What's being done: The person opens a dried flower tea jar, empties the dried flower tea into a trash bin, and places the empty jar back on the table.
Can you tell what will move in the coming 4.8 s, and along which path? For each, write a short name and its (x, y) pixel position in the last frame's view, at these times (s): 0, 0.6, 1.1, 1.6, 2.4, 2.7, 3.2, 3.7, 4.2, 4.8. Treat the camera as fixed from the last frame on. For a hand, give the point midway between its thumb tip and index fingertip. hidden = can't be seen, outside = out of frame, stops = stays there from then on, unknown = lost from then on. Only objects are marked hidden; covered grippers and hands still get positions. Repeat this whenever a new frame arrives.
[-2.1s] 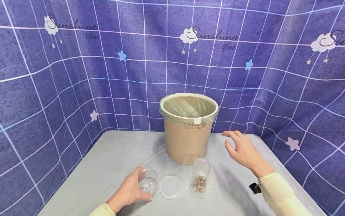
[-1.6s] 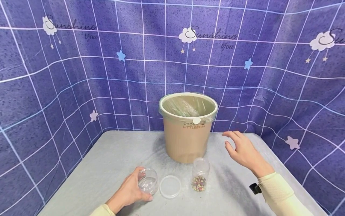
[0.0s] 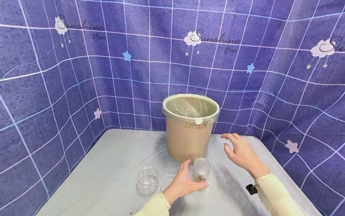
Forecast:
clear lidded jar of dried flower tea: (201, 174) (201, 174) (201, 173) (203, 173) (199, 166) (196, 160) (192, 151) (188, 147) stops
left hand: (195, 171) (199, 174) (201, 176) (204, 175) (199, 171) (196, 165) (188, 157) (181, 153) (180, 148) (180, 146)
right hand: (220, 140) (220, 143) (217, 147) (214, 152) (210, 143) (208, 140) (206, 135) (203, 136) (197, 136) (194, 138)

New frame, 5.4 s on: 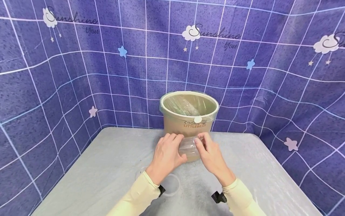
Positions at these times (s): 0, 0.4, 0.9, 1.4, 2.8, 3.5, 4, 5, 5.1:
left hand: (179, 148) (179, 150) (179, 152) (179, 152) (178, 155) (176, 155) stops
right hand: (192, 140) (192, 142) (191, 142) (190, 143) (189, 145) (187, 146) (188, 146) (188, 150) (188, 150)

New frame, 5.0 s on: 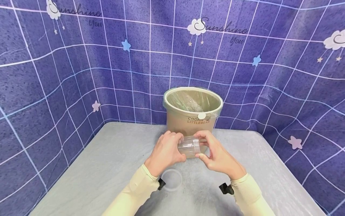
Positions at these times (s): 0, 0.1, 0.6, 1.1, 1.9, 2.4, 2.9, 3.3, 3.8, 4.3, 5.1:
right hand: (192, 146) (192, 146) (192, 145) (193, 138) (193, 137) (192, 139) (192, 140) (191, 140) stops

